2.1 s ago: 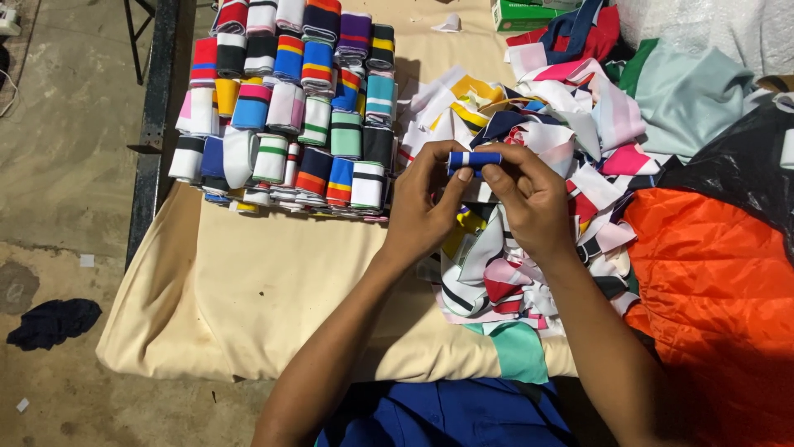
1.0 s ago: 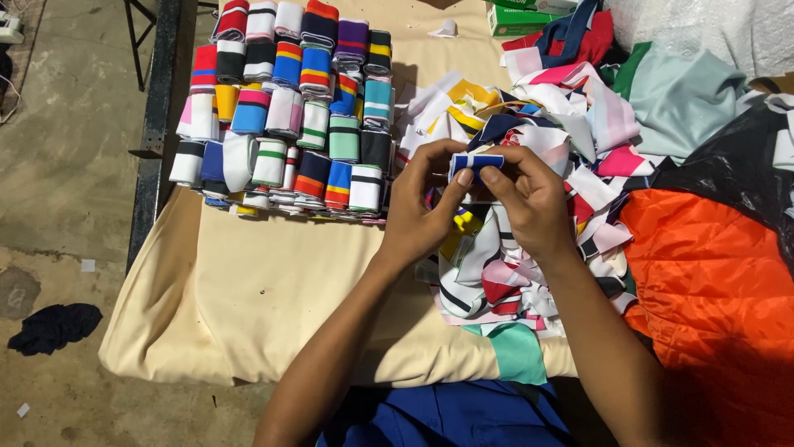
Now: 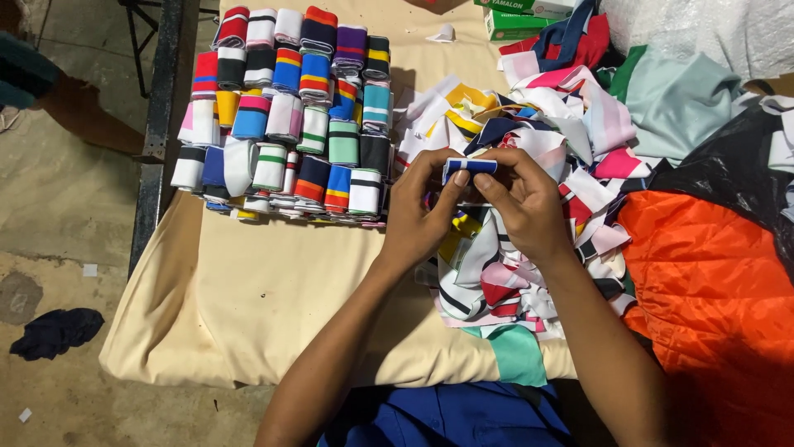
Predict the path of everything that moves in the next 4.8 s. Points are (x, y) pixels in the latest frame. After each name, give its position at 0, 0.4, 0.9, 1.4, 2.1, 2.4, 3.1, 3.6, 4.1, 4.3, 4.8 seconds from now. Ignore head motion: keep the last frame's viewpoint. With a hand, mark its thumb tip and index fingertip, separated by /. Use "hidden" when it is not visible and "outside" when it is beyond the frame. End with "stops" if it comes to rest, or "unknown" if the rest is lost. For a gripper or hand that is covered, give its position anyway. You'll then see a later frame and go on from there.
blue fabric roll with white stripe: (470, 168) (472, 166) (476, 166) (477, 167) (511, 131) (428, 111) (370, 101) (400, 108) (429, 115) (428, 113) (404, 109)
left hand: (460, 174)/(462, 154) (460, 174)/(461, 151) (434, 163)/(448, 141) (462, 175)/(465, 150) (459, 187)/(471, 154) (479, 197)/(478, 175) (465, 186)/(456, 154) (464, 187)/(458, 164) (468, 186)/(465, 156) (475, 186)/(466, 163) (472, 187)/(462, 166)
right hand: (479, 179)/(476, 160) (484, 174)/(480, 154) (496, 184)/(486, 155) (482, 175)/(482, 154) (532, 145)/(531, 138) (442, 118)/(445, 71) (376, 91)/(364, 76) (382, 94)/(385, 90) (437, 101)/(431, 97) (427, 105)/(428, 96) (413, 110)/(422, 87)

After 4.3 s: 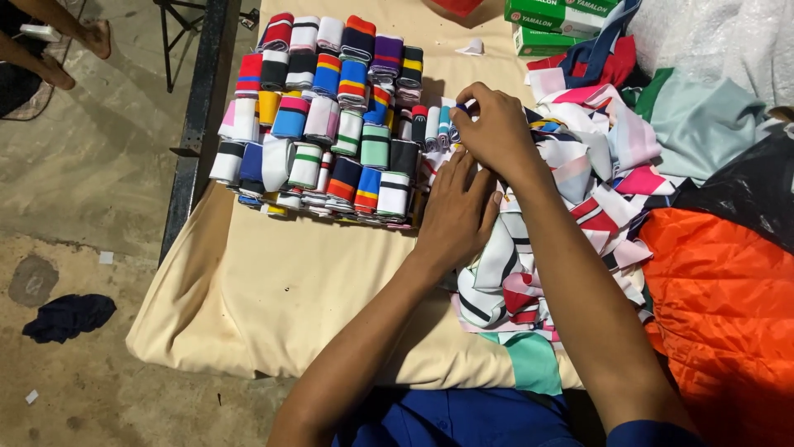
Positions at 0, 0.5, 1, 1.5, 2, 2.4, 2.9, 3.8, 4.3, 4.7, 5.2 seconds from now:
blue fabric roll with white stripe: (458, 122) (434, 117) (423, 114) (412, 113) (406, 114) (406, 111) (415, 112) (403, 112) (422, 101) (429, 105) (404, 114)
left hand: (502, 195)/(493, 171) (499, 195)/(489, 175) (498, 193)/(491, 168) (495, 194)/(490, 172) (493, 195)/(490, 171) (491, 196)/(487, 173) (491, 200)/(485, 184) (489, 205)/(481, 180) (488, 208)/(479, 176) (490, 205)/(481, 168) (491, 212)/(483, 173)
right hand: (457, 114)/(459, 105) (443, 118)/(453, 96) (426, 116)/(432, 104) (412, 114)/(417, 111) (406, 113)/(410, 112) (409, 109)/(420, 109) (413, 108)/(427, 116) (405, 109)/(423, 117) (424, 98)/(435, 107) (436, 99)/(446, 106) (409, 108)/(426, 115)

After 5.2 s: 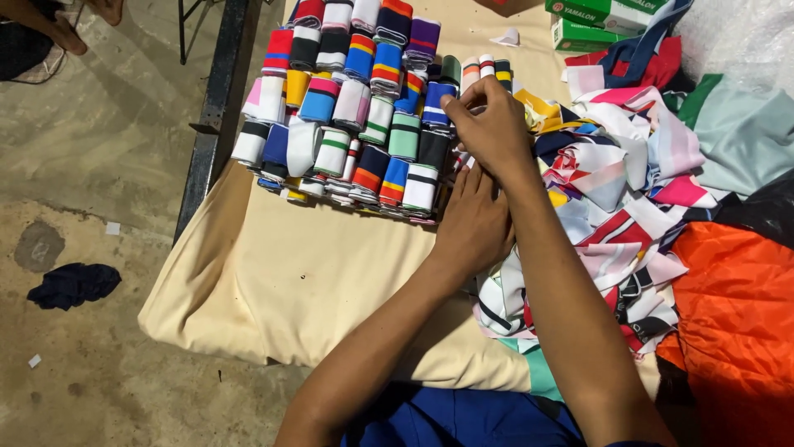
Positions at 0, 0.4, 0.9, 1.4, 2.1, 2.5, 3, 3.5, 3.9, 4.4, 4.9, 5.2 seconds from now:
blue fabric roll with white stripe: (439, 104) (451, 98) (460, 103) (474, 112) (506, 83) (543, 140) (517, 223) (441, 239) (353, 258) (282, 235) (273, 208) (275, 204)
left hand: (519, 213)/(514, 171) (513, 218)/(514, 176) (517, 226)/(515, 183) (513, 228)/(514, 182) (534, 211)/(554, 171) (530, 216)/(540, 199) (515, 236)/(506, 220) (427, 251)/(424, 234) (331, 265)/(326, 257) (266, 239)/(259, 236) (250, 212)/(246, 212) (248, 207)/(244, 208)
right hand: (445, 98)/(461, 107) (456, 98)/(471, 99) (471, 105)/(481, 107) (467, 105)/(489, 99) (523, 86)/(526, 72) (557, 161)/(555, 136) (524, 239)/(535, 188) (442, 249)/(439, 229) (354, 265)/(355, 253) (276, 258)/(277, 242) (263, 240)/(264, 220) (285, 231)/(284, 211)

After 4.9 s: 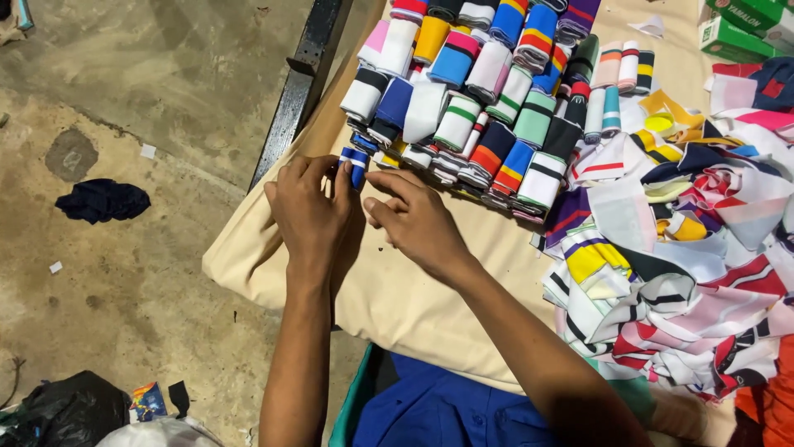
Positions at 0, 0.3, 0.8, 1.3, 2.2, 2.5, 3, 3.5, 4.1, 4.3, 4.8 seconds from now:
teal fabric roll with white stripe: (612, 109) (612, 109) (612, 109) (612, 109) (599, 192) (491, 240) (398, 217) (382, 180) (380, 177) (379, 178) (385, 184)
left hand: (344, 166)/(339, 165) (345, 160)/(339, 160) (351, 160)/(344, 155) (364, 163)/(363, 155) (552, 271)/(558, 270) (489, 249)/(490, 215) (394, 217)/(389, 210) (374, 184)/(369, 185) (370, 180)/(364, 183) (371, 180)/(368, 179) (381, 185)/(383, 183)
right hand: (366, 201)/(363, 178) (383, 195)/(379, 172) (433, 232)/(424, 208) (713, 148)/(688, 151) (627, 201)/(623, 171) (523, 249)/(499, 234) (412, 219)/(396, 207) (402, 194)/(391, 178) (383, 216)/(381, 187) (384, 212)/(378, 183) (419, 225)/(409, 210)

